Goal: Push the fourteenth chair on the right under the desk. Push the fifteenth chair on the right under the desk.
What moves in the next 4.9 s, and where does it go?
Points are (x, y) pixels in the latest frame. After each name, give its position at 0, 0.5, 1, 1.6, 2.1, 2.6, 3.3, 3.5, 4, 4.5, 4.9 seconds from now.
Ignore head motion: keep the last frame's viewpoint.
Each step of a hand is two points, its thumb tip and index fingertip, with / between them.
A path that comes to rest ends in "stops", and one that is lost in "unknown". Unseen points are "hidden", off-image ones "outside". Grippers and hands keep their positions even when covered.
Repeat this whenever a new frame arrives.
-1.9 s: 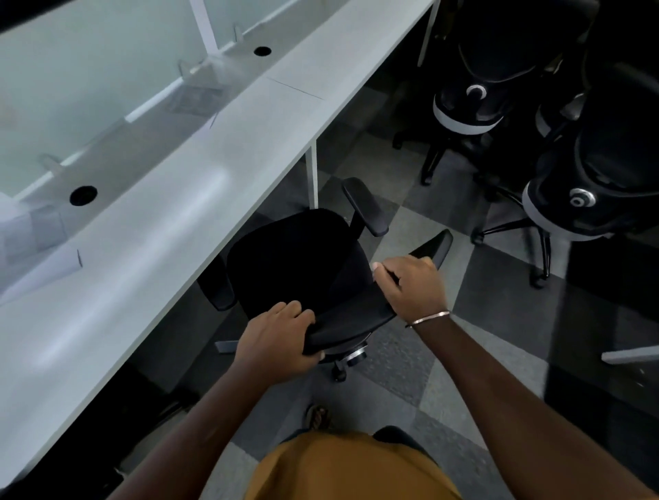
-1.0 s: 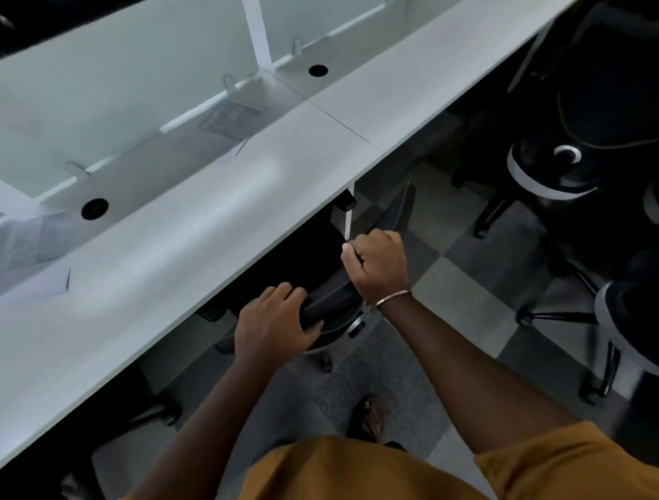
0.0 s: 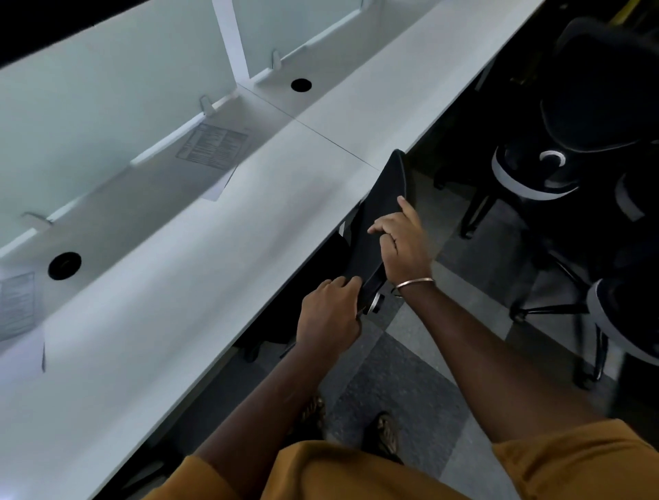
black mesh office chair: (350, 263) (346, 301) (367, 314) (284, 263) stops
black mesh office chair: (630, 304) (630, 304) (630, 304) (630, 304) (630, 304) (630, 304) outside outside outside outside outside
left hand: (350, 309)/(354, 296) (349, 365)/(351, 337) (363, 378)/(363, 335) (537, 430)/(541, 386) (624, 447)/(613, 402) (639, 353)/(631, 327) outside outside outside outside outside
right hand: (390, 236)/(373, 235) (395, 291)/(376, 287) (401, 308)/(406, 277) (563, 417)/(575, 387) outside outside outside outside outside outside outside

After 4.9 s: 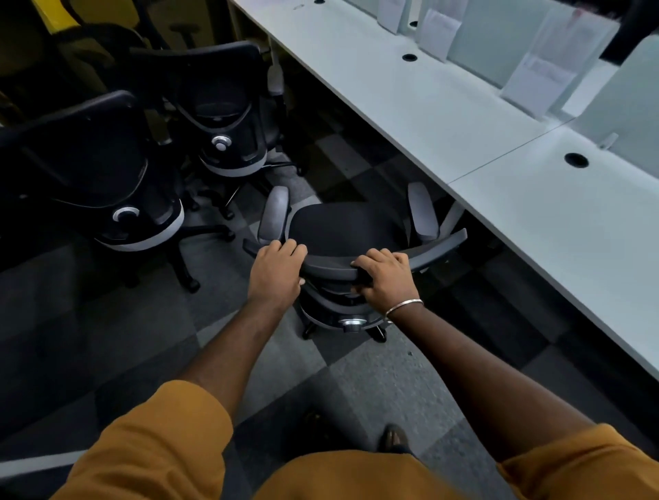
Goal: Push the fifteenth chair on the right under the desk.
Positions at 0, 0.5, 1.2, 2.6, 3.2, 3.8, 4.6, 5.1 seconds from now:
black mesh office chair: (348, 263) (363, 307) (382, 383) outside outside (475, 487) (523, 399) (513, 347)
left hand: (303, 280)/(302, 255) (356, 364)/(349, 341) outside/(408, 479) outside outside outside outside/(586, 455) (567, 339)/(545, 301)
right hand: (352, 291)/(355, 267) (414, 361)/(410, 327) outside/(467, 483) outside outside outside outside (612, 408)/(639, 391)

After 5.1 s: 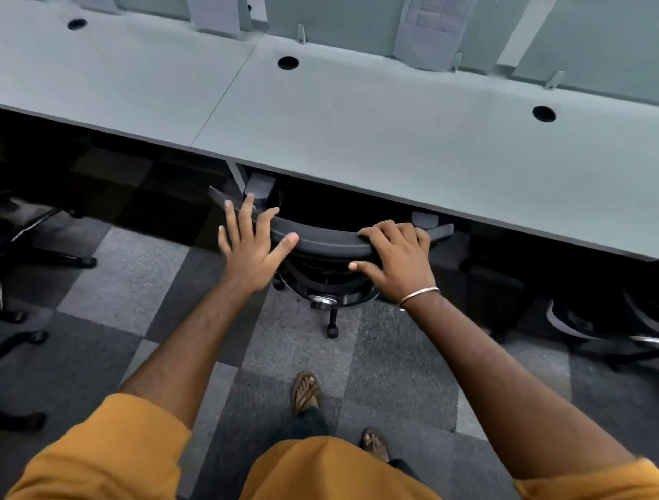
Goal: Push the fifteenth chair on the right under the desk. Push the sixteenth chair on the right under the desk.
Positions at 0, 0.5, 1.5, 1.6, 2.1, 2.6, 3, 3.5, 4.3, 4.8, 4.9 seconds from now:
black mesh office chair: (329, 247) (327, 234) stops
left hand: (293, 235)/(277, 212) (276, 193)/(266, 185) (306, 305)/(287, 257) (308, 334)/(295, 287) (258, 412)/(241, 380) (136, 499)/(121, 476) outside outside outside outside outside
right hand: (351, 262)/(364, 235) (333, 223)/(344, 199) (339, 266)/(351, 223) (348, 289)/(348, 257) (303, 365)/(292, 352) (146, 426)/(135, 423) outside outside outside outside outside

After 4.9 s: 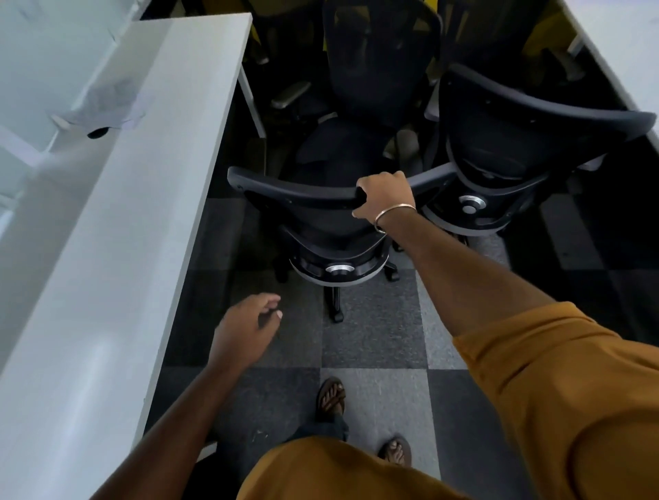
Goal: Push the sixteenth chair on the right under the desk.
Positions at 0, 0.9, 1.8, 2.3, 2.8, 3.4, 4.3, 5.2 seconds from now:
black mesh office chair: (335, 216) (380, 317) (418, 405) (450, 459) outside outside outside outside
left hand: (279, 314)/(279, 298) (369, 370)/(364, 354) (396, 499)/(398, 482) outside outside outside outside outside
right hand: (357, 210)/(363, 199) (442, 380)/(464, 342) outside outside outside outside outside outside

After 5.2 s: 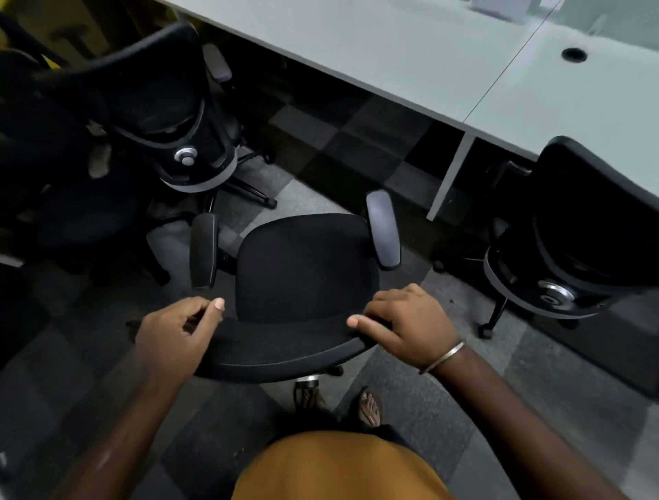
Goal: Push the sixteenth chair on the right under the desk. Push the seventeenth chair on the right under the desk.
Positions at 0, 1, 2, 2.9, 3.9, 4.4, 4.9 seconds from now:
black mesh office chair: (304, 304) (293, 274) (328, 168) (355, 124) stops
left hand: (215, 297)/(217, 314) (189, 243)/(198, 260) (285, 136)/(294, 122) (318, 54)/(318, 40) (296, 196)/(294, 146) (247, 230)/(235, 190) (181, 211)/(162, 183)
right hand: (354, 316)/(375, 327) (292, 313)/(333, 296) (351, 142)/(381, 136) (413, 93)/(414, 75) (355, 175)/(371, 144) (300, 195)/(301, 183) (205, 166)/(205, 159)

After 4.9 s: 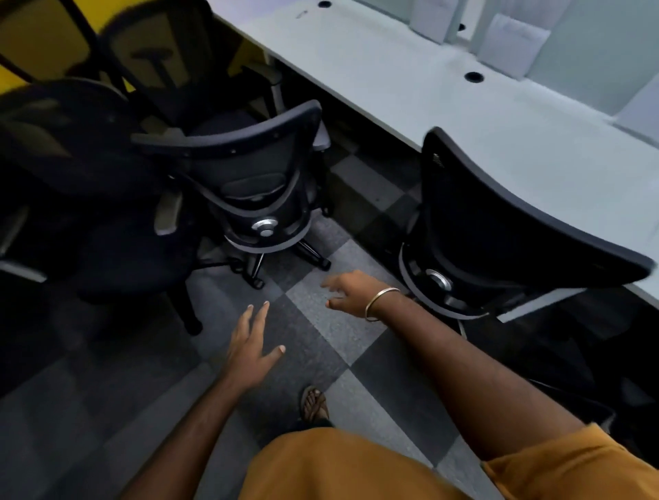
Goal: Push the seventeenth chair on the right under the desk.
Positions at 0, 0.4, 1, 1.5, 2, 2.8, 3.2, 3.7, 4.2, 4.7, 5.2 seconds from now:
black mesh office chair: (252, 186) (252, 186) (261, 189) (290, 231) (320, 272) (313, 362) (294, 412) (288, 480) outside outside outside
left hand: (283, 346)/(265, 303) (236, 305)/(212, 267) (209, 330)/(180, 304) (232, 252)/(203, 202) (262, 305)/(262, 287) (312, 497)/(295, 478) outside outside outside outside outside
right hand: (329, 302)/(323, 283) (229, 165)/(224, 113) (260, 167)/(256, 145) (283, 245)/(288, 213) (326, 303)/(329, 279) (378, 458)/(360, 404) outside outside outside outside outside/(160, 490)

